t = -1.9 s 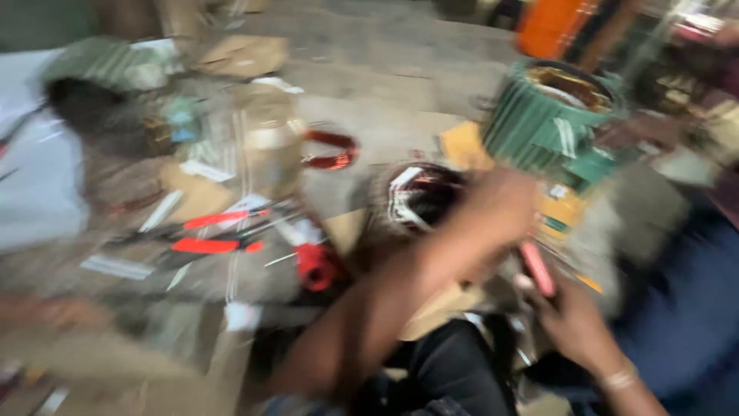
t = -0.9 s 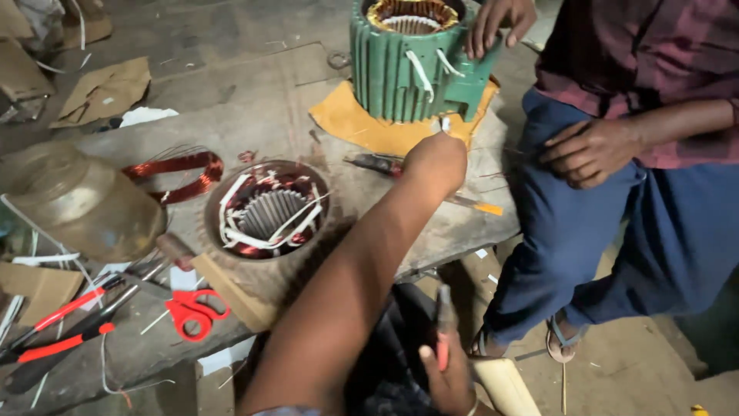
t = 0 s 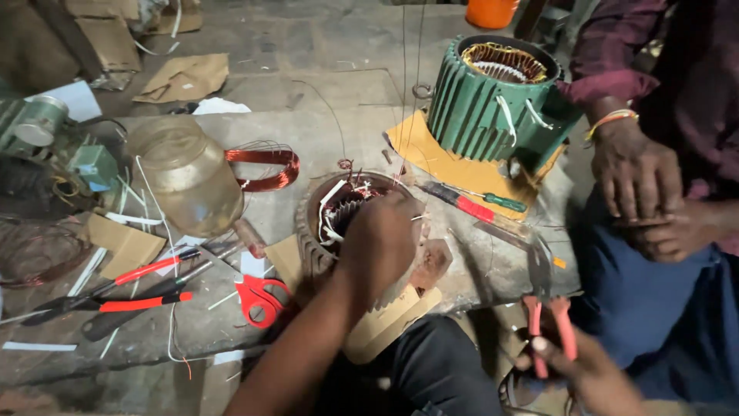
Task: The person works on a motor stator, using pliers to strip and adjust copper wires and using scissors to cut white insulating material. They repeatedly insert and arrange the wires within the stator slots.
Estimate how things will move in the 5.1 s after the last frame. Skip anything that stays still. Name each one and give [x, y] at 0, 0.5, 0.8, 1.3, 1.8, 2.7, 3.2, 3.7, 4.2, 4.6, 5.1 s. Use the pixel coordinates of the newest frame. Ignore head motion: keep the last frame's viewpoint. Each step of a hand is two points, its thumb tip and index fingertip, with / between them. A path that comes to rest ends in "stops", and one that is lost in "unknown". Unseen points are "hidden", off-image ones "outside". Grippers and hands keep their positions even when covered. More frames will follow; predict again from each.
pink-handled pliers: [545, 303] [499, 225] [485, 225] [495, 261] [486, 232] [495, 231] [484, 234] [495, 247] [535, 237] [476, 248] [495, 252]
brown finned motor stator with copper windings: [352, 229] [352, 229] [352, 229] [352, 229] [352, 229] [352, 229] [352, 229] [352, 229] [352, 229] [354, 236] [365, 239]
left hand: [414, 220]/[419, 209] [404, 218]/[416, 208] [402, 221]/[418, 208] [405, 232]/[410, 221] [400, 228]/[416, 209] [401, 231]/[413, 213] [399, 225]/[416, 211] [405, 235]/[415, 218] [432, 255]/[427, 212] [316, 247]/[288, 221] [320, 248]/[298, 219]
right hand: [538, 343]/[531, 316] [564, 245]/[527, 199] [549, 232]/[505, 198] [539, 282]/[518, 254] [549, 246]/[517, 208] [551, 269]/[525, 215] [547, 255]/[519, 215] [537, 273]/[514, 232] [561, 263]/[559, 251] [491, 232]/[489, 216] [430, 171]/[402, 177]

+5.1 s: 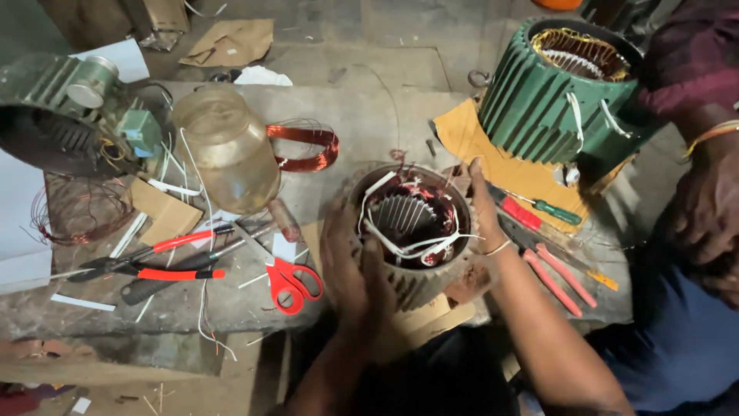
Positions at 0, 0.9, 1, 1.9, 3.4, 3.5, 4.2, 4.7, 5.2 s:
brown finned motor stator with copper windings: [409, 233] [427, 237] [423, 236] stops
left hand: [372, 243]/[348, 210] [435, 242]/[430, 239] [429, 236]/[423, 236] [416, 226]/[429, 225] [431, 234]/[448, 234] [432, 237]/[448, 237] [395, 211]/[406, 203] [395, 216]/[406, 207] [399, 228]/[416, 225]
right hand: [483, 167]/[449, 171] [444, 244]/[431, 221] [436, 251]/[426, 228] [446, 238]/[447, 233] [450, 241]/[474, 222] [450, 241]/[477, 223] [444, 236]/[441, 230] [450, 235]/[445, 225] [467, 228]/[454, 216]

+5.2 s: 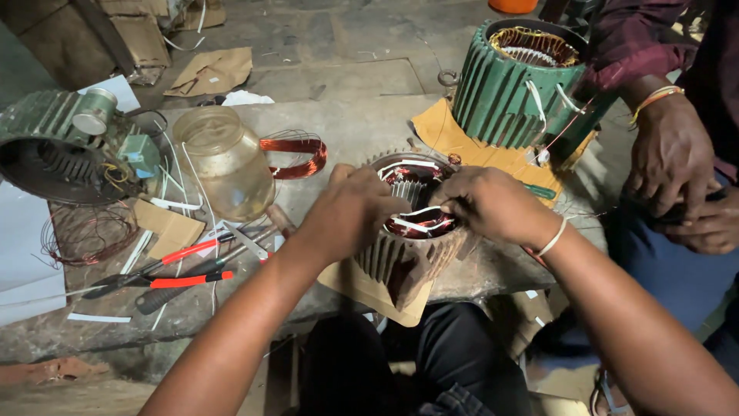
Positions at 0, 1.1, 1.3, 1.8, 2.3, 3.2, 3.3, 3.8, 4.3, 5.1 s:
left hand: [388, 214]/[404, 210] [382, 208]/[397, 214] [382, 214]/[390, 220] [378, 224]/[391, 228] [380, 228]/[395, 221] [364, 232]/[386, 223] [368, 232]/[386, 223] [426, 253]/[418, 205] [429, 255]/[418, 231] [422, 257]/[413, 221]
right hand: [451, 209]/[438, 200] [464, 240]/[424, 221] [462, 245]/[427, 223] [436, 241]/[425, 231] [451, 248]/[433, 229] [440, 248]/[422, 232] [438, 256]/[422, 232] [447, 241]/[434, 208] [459, 234]/[441, 200] [430, 279]/[432, 228]

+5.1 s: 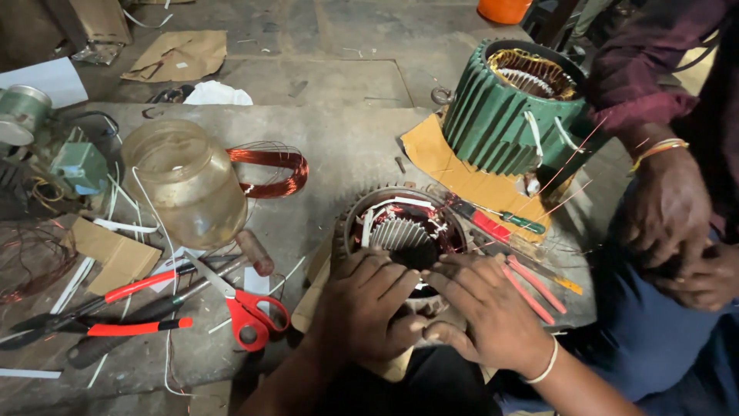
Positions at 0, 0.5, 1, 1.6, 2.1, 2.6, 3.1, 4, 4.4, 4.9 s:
left hand: [423, 317]/[413, 273] [415, 317]/[407, 289] [385, 222]/[389, 179] [376, 214]/[391, 190] [381, 217]/[389, 187] [378, 218]/[388, 198] [387, 208]/[397, 194] [466, 247]/[464, 238] [465, 220]/[480, 207] [443, 290]/[447, 285]
right hand: [426, 333]/[429, 274] [422, 320]/[428, 278] [427, 311]/[431, 274] [446, 225]/[443, 191] [420, 204]/[425, 198] [371, 208]/[383, 175] [572, 299]/[569, 295] [485, 368]/[485, 357] [472, 369]/[474, 357] [473, 368]/[473, 359]

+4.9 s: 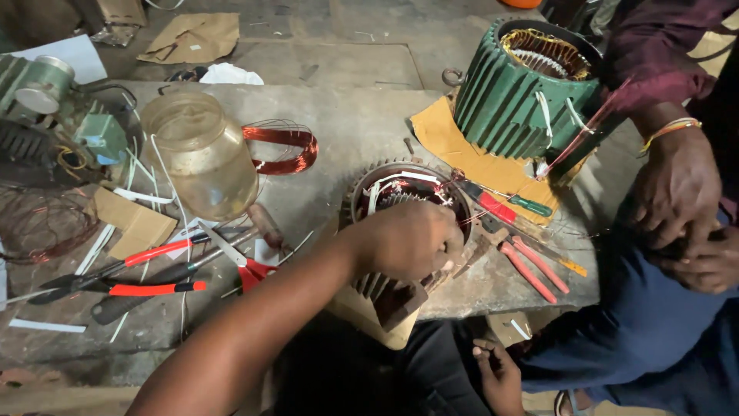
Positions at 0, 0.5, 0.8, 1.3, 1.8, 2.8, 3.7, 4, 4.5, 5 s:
red-handled scissors: [249, 269] [249, 269] [249, 269] [249, 269] [249, 269] [249, 269] [239, 272] [331, 323] [356, 357] [289, 318]
short white insulating sleeve: [289, 254] [289, 254] [289, 254] [289, 254] [289, 254] [289, 254] [289, 254] [276, 262] [292, 242] [271, 231]
left hand: [448, 258]/[453, 254] [459, 223]/[469, 220] [431, 235]/[437, 234] [421, 248]/[425, 249] [442, 202]/[453, 202] [304, 130]/[217, 70] [184, 335]/[185, 320] [235, 282]/[238, 269] [263, 255]/[268, 248] [235, 250]/[234, 230]
right hand: [478, 351]/[479, 342] [495, 317]/[491, 297] [460, 253]/[456, 245] [471, 280]/[466, 276] [476, 277]/[472, 272] [634, 277]/[628, 269] [253, 288]/[255, 268] [348, 363]/[340, 329] [375, 389]/[359, 371] [319, 334]/[290, 341]

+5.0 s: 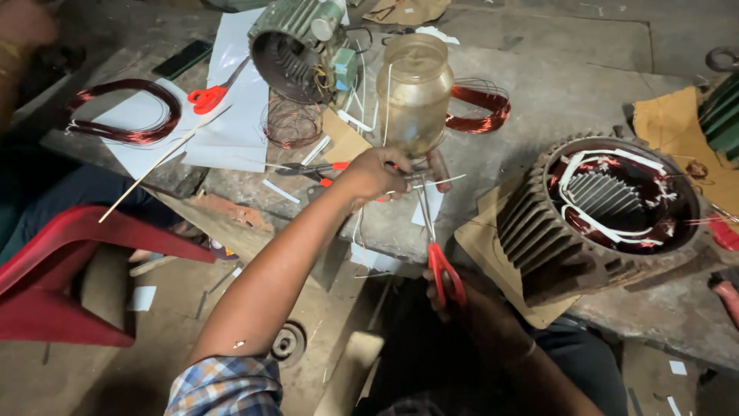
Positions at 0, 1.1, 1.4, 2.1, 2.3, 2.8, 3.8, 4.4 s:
red-handled scissors: [436, 254] [443, 224] [465, 228] stops
short white insulating sleeve: [436, 183] [401, 202] [467, 252] [581, 148] [600, 57] [612, 45] [653, 208] [642, 224]
left hand: [405, 188]/[408, 172] [395, 177]/[399, 169] [463, 262]/[467, 255] [584, 174]/[592, 181] [612, 106]/[619, 94] [621, 95]/[626, 90] [631, 224]/[631, 219] [624, 228]/[649, 222]
right hand: [456, 280]/[428, 277] [445, 248]/[444, 226] [477, 284]/[472, 286] [674, 189]/[659, 178] [629, 150]/[627, 141] [618, 133]/[614, 132] [723, 229]/[712, 213] outside

